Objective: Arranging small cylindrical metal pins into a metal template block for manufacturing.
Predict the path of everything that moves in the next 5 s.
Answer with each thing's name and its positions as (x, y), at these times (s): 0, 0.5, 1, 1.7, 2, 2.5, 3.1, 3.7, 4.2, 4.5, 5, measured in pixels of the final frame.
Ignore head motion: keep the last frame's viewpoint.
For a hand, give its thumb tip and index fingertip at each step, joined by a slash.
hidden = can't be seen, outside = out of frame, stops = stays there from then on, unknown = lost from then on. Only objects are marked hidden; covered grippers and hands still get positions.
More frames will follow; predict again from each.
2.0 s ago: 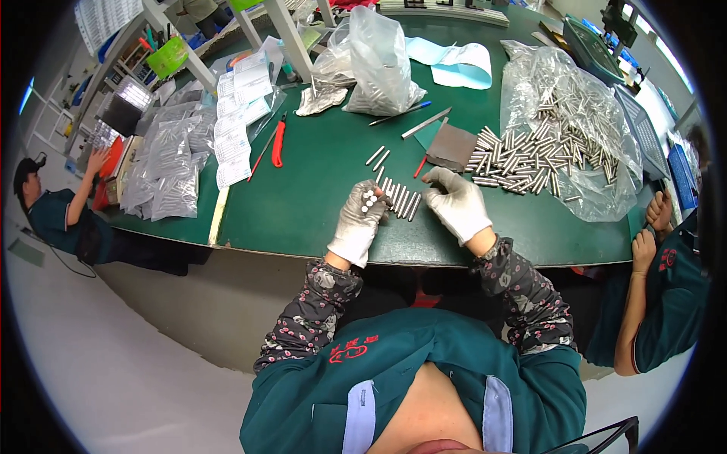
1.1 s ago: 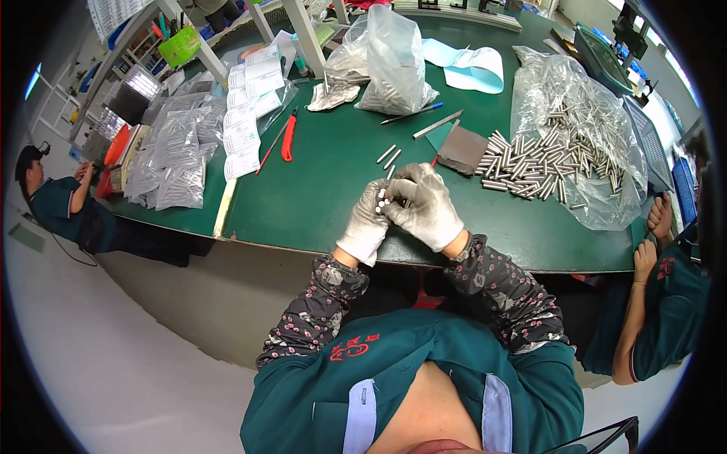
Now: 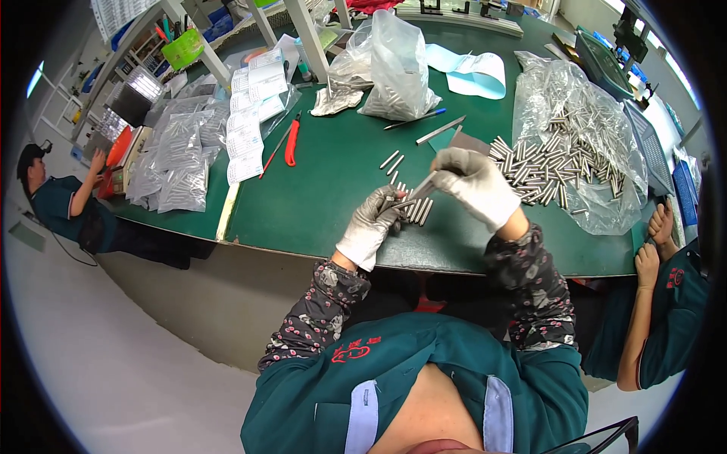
bunch of metal pins: (398, 205) (388, 204) (393, 212) (393, 214) (394, 213) hidden hidden hidden (418, 187) (418, 181) (397, 34)
pair of metal pins: (421, 187) (437, 221) hidden hidden hidden hidden hidden hidden hidden hidden (438, 225)
left hand: (400, 211)/(399, 187) (397, 208)/(396, 198) (404, 219)/(394, 178) (404, 221)/(378, 169) (403, 222)/(383, 170) (407, 224)/(403, 179) (411, 224)/(408, 176) (414, 215)/(397, 154) (430, 199)/(425, 174) (428, 190)/(425, 172) (403, 43)/(401, 32)
right hand: (437, 179)/(432, 177) (440, 210)/(442, 196) (401, 218)/(396, 206) (398, 215)/(395, 210) (398, 206)/(395, 211) (392, 212)/(391, 209) (394, 218)/(394, 216) (410, 197)/(409, 195) (426, 183)/(415, 179) (426, 182)/(416, 181) (456, 186)/(445, 183)

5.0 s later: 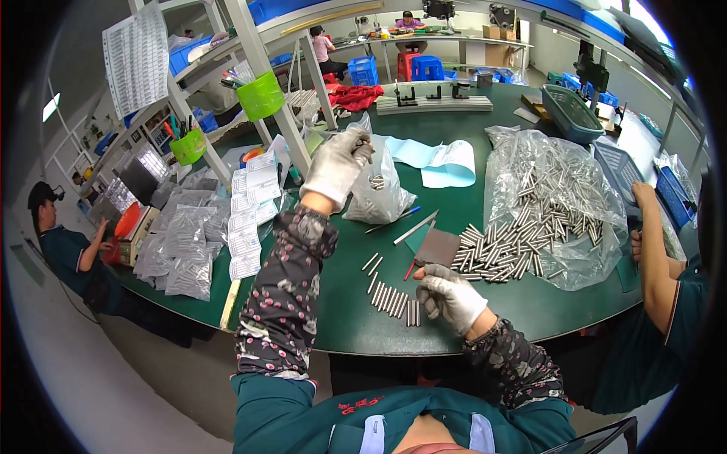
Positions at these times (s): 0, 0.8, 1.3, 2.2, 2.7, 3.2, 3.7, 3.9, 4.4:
translucent plastic bag of pins: (378, 182) (373, 166) (362, 164) (365, 174) stops
short row of metal pins: (392, 301) (392, 301) (392, 301) (396, 303) (392, 302) (364, 272) (359, 266) stops
left hand: (370, 152)/(367, 141) (334, 170)/(339, 164) (325, 172)/(330, 153) (410, 321)/(378, 264) (397, 319)/(388, 276) (365, 279)/(369, 245) (358, 260)/(366, 227) (423, 282)/(442, 250) (452, 302)/(455, 295)
right hand: (426, 277)/(417, 276) (408, 146)/(405, 145) (417, 172)/(401, 156) (483, 340)/(481, 333) (412, 321)/(411, 312) (372, 291)/(378, 283) (430, 274)/(433, 258) (477, 281)/(491, 248) (483, 304)/(483, 282)

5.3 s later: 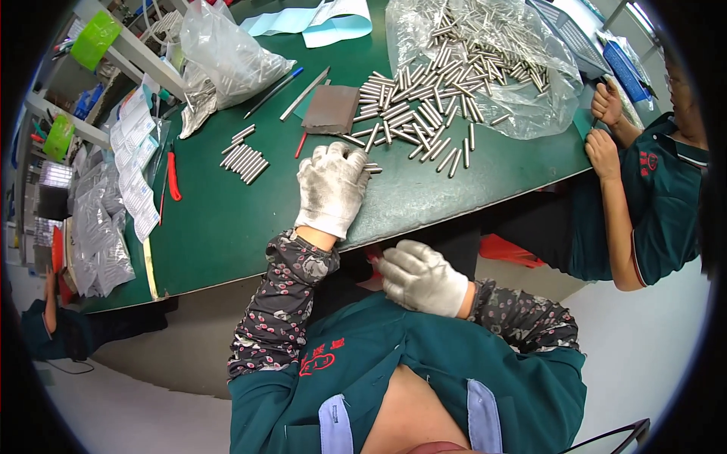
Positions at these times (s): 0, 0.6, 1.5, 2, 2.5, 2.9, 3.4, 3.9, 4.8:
long row of metal pins: hidden hidden (375, 190) (381, 194) (371, 199) (368, 196) (376, 195) (363, 201) hidden
left hand: (364, 174)/(361, 159) (399, 176)/(393, 160) (354, 188)/(350, 158) (356, 209)/(347, 183) (364, 223)/(353, 179) (354, 209)/(345, 179) (333, 201)/(341, 184) (353, 222)/(338, 184) (383, 258)/(390, 202)
right hand: (398, 286)/(395, 274) (452, 174)/(440, 158) (449, 182)/(446, 168) (423, 202)/(413, 193) (376, 221)/(377, 171) (373, 218)/(374, 174) (374, 217)/(375, 174) (377, 224)/(367, 174) (439, 161)/(434, 154)

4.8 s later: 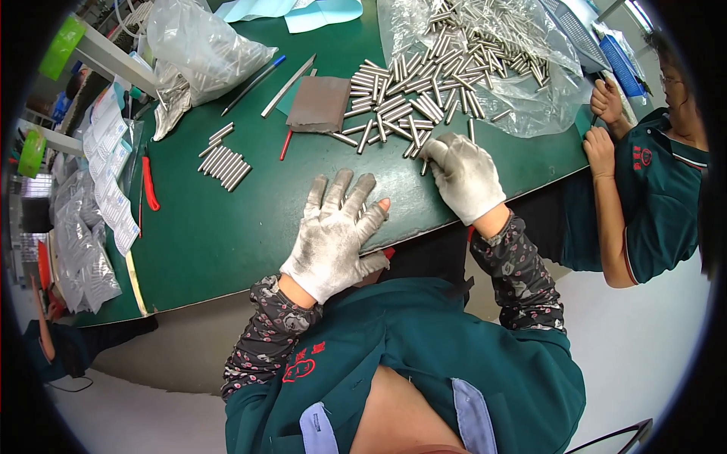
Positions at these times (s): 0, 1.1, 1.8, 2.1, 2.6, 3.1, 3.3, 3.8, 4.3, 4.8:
left hand: (378, 262)/(386, 204) (375, 265)/(391, 194) (378, 240)/(355, 160) (386, 255)/(392, 191) (383, 257)/(389, 204) unknown
right hand: (438, 159)/(432, 151) (417, 155)/(415, 148) (389, 217)/(377, 180) (399, 164)/(392, 139) (417, 172)/(403, 153) (425, 149)/(427, 127) (432, 153)/(436, 139) (412, 169)/(412, 149) (424, 167)/(426, 159) (408, 190)/(413, 180)

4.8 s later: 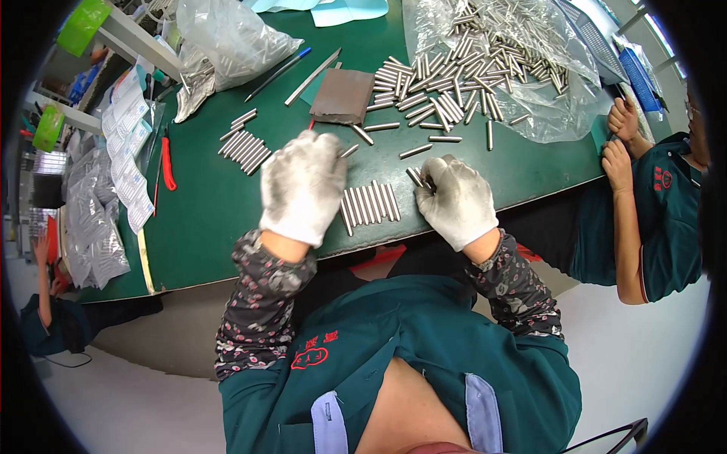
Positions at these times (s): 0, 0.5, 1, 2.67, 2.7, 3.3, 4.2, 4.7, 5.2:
left hand: (339, 162)/(333, 157) (309, 210)/(316, 201) (334, 233)/(332, 190) (327, 169)/(316, 168) (321, 171)/(311, 171) (294, 204)/(288, 190) (297, 237)/(313, 221) (344, 250)/(358, 187) (353, 250)/(359, 189)
right hand: (425, 187)/(430, 177) (431, 162)/(435, 159) (420, 214)/(415, 158) (446, 159)/(448, 159) (450, 155)/(451, 155) (445, 172)/(444, 167) (425, 207)/(418, 170) (407, 228)/(389, 170) (438, 131)/(452, 103)

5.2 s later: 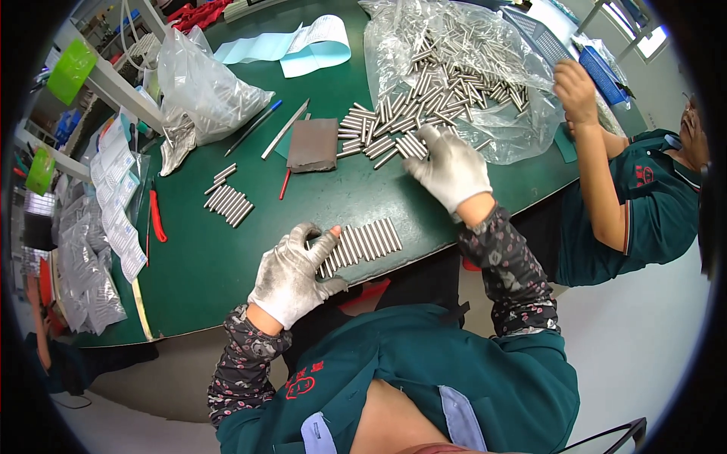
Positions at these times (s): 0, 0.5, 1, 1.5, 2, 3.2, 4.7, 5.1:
long row of metal pins: (360, 244) (357, 244) (368, 241) (368, 241) (368, 241) (368, 241) (377, 241) (383, 238)
small bunch of metal pins: (411, 148) (400, 163) (399, 168) (404, 175) (409, 212) (412, 224) hidden hidden
left hand: (338, 286)/(337, 230) (327, 281)/(325, 221) (372, 180)/(382, 162) (373, 175)/(384, 153) (388, 176)/(374, 170) (388, 184)/(394, 177) (407, 254)/(403, 185) (381, 263)/(387, 186)
right hand: (405, 168)/(416, 139) (413, 158)/(422, 158) (436, 174)/(431, 173) (411, 168)/(399, 165) (419, 218)/(424, 204) (427, 231)/(427, 218) (417, 250)/(411, 205) (421, 256)/(422, 197)

